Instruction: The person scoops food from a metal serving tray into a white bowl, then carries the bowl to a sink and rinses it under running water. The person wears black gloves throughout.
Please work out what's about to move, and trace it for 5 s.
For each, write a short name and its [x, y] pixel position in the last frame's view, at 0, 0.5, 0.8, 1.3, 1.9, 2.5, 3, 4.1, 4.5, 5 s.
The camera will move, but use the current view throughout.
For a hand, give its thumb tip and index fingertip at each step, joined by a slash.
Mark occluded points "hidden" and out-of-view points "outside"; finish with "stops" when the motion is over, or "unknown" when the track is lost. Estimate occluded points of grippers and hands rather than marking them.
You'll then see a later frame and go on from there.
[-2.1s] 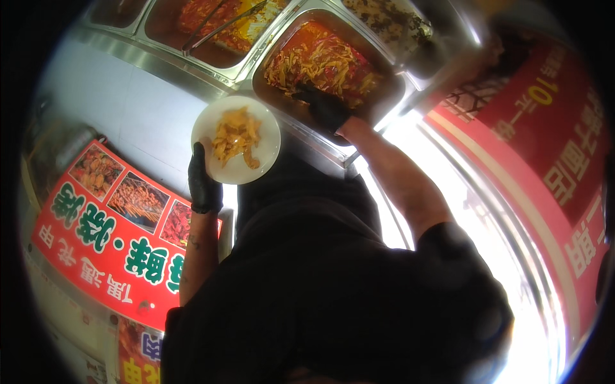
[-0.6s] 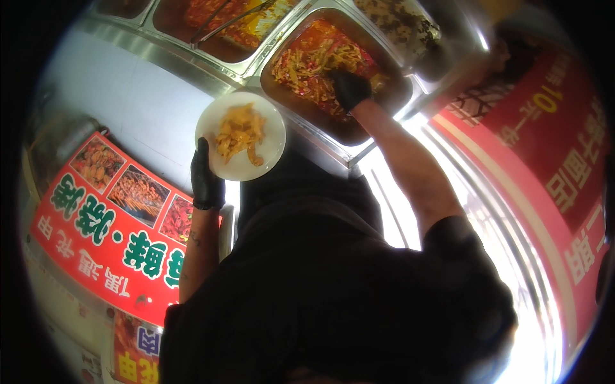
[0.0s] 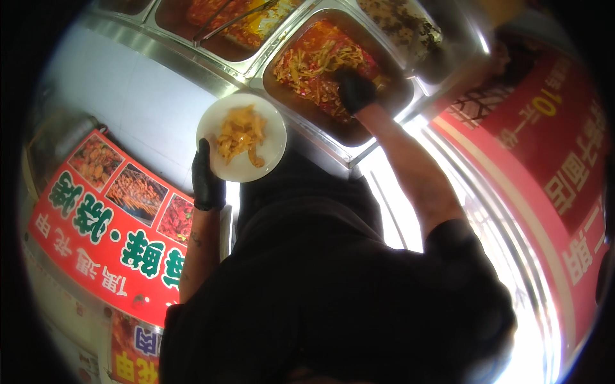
white bowl: [241, 137] [243, 138] [250, 138] [266, 119] [172, 119] [89, 118] [63, 79] hidden hidden hidden
pile of yellow-brown food strips: [241, 133] [243, 134] [247, 135] [262, 116] [165, 113] [87, 104] hidden hidden hidden hidden
left hand: [201, 141]/[217, 128] [202, 142]/[221, 128] [209, 140]/[225, 129] [226, 118]/[244, 106] [141, 127]/[162, 109] [74, 139]/[82, 119] unknown
right hand: [339, 79]/[336, 76] [325, 76]/[320, 70] [324, 82]/[321, 76] [317, 86]/[314, 78] [150, 144]/[148, 138] [76, 145]/[71, 145] unknown

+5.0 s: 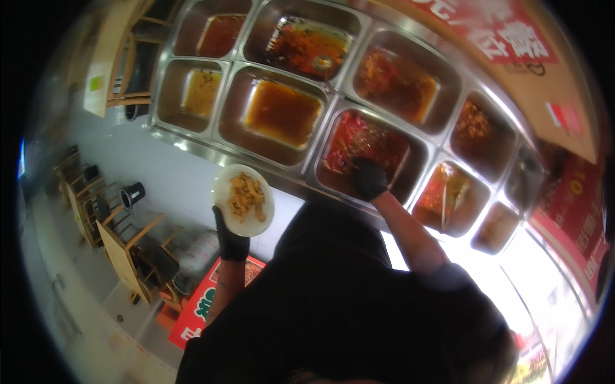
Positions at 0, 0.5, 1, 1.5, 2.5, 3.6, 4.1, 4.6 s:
white bowl: [242, 200] [239, 206] [196, 213] [143, 211] [92, 179] [71, 150] [67, 149] [63, 140]
pile of yellow-brown food strips: [246, 197] [241, 203] [196, 212] [145, 215] [92, 180] [71, 150] [67, 149] [63, 140]
left hand: [214, 207]/[231, 191] [211, 218]/[226, 200] [180, 231]/[188, 214] [137, 227]/[142, 213] [90, 191]/[93, 183] [69, 158]/[72, 153] [66, 156]/[68, 152] [62, 146]/[64, 142]
right hand: [352, 171]/[351, 166] [367, 161]/[367, 156] [243, 109]/[238, 111] [125, 211]/[125, 211] [75, 175]/[77, 178] [70, 119]/[70, 121] [66, 125]/[66, 127] [59, 136]/[60, 137]

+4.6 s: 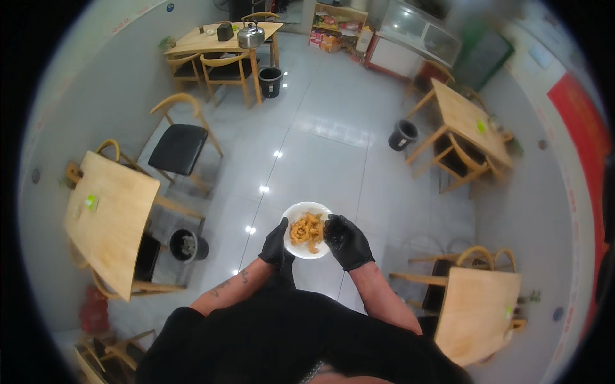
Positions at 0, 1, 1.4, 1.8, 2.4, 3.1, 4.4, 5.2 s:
white bowl: [308, 229] [332, 61] [329, 38] [321, 21] [308, 11] [289, 2] outside outside
pile of yellow-brown food strips: [307, 230] [333, 51] [329, 28] [323, 14] [307, 6] outside outside outside
left hand: [285, 220]/[300, 221] [320, 54]/[323, 61] [319, 32]/[320, 38] [313, 16]/[315, 21] [300, 8]/[302, 12] outside/[284, 2] outside outside
right hand: [339, 224]/[331, 220] [342, 47]/[337, 46] [345, 27]/[340, 26] [331, 11]/[328, 12] [306, 3]/[305, 2] outside outside outside

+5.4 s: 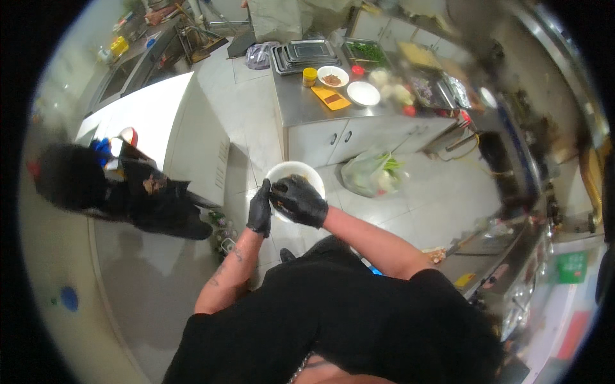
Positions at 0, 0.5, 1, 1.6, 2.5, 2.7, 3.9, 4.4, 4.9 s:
white bowl: [293, 191] [302, 91] [317, 74] [312, 64] [229, 84] [208, 69] [153, 70] [135, 71] [129, 75]
pile of yellow-brown food strips: [283, 200] [305, 82] [325, 63] [334, 73] [308, 57] [308, 57] hidden hidden hidden
left hand: [265, 181]/[278, 182] [285, 81]/[288, 85] [313, 65]/[309, 66] [307, 55]/[302, 58] [214, 82]/[221, 87] [191, 72]/[199, 75] [145, 75]/[148, 79] [127, 75]/[130, 78] [122, 77]/[125, 81]
right hand: [279, 205]/[275, 198] [295, 93]/[294, 92] [318, 77]/[318, 79] [333, 89]/[333, 88] [229, 63]/[224, 66] [208, 57]/[203, 62] [158, 29]/[157, 30] [134, 35]/[134, 37] [118, 49]/[118, 51]

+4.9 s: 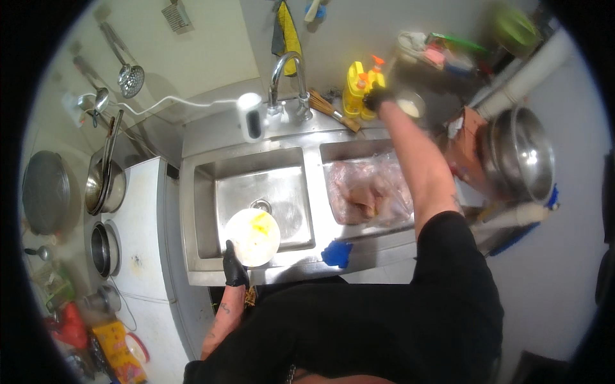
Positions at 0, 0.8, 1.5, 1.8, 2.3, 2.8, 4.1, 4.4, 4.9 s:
white bowl: [252, 237] [259, 204] [269, 189] [273, 184] [273, 194] [269, 187] [272, 201] [278, 198] [265, 181]
chrome faucet handle: [305, 104] [305, 104] [296, 117] [291, 116] [280, 110] stops
left hand: [227, 240]/[238, 234] [233, 203]/[244, 202] [242, 187]/[252, 187] [248, 183]/[258, 186] [253, 194]/[255, 193] [258, 196]/[253, 186] [258, 209]/[261, 200] [269, 194]/[268, 195] [262, 193]/[263, 191]
right hand: [371, 81]/[366, 85] [369, 104]/[365, 109] [297, 114]/[293, 109] [292, 119]/[288, 118] [265, 192]/[265, 191] [276, 198]/[280, 198] [271, 189]/[280, 182] [281, 180]/[282, 187] [275, 182]/[279, 182]

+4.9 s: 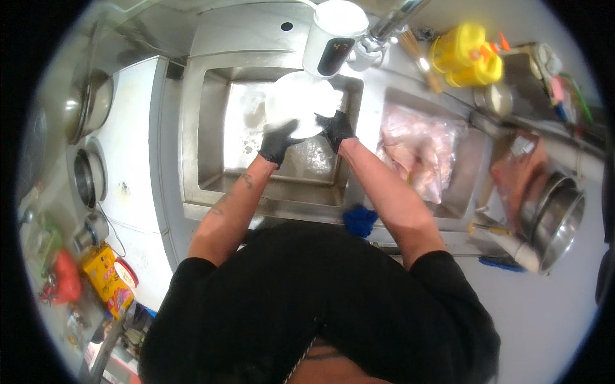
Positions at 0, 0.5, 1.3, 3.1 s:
white bowl: [301, 105] [246, 100] [308, 103] [243, 198]
left hand: [294, 121]/[295, 116] [230, 121]/[224, 104] [283, 110]/[292, 90] [236, 215]/[219, 203]
right hand: [314, 109]/[317, 108] [308, 97]/[299, 95] [326, 112]/[325, 94] [312, 99]/[321, 99]

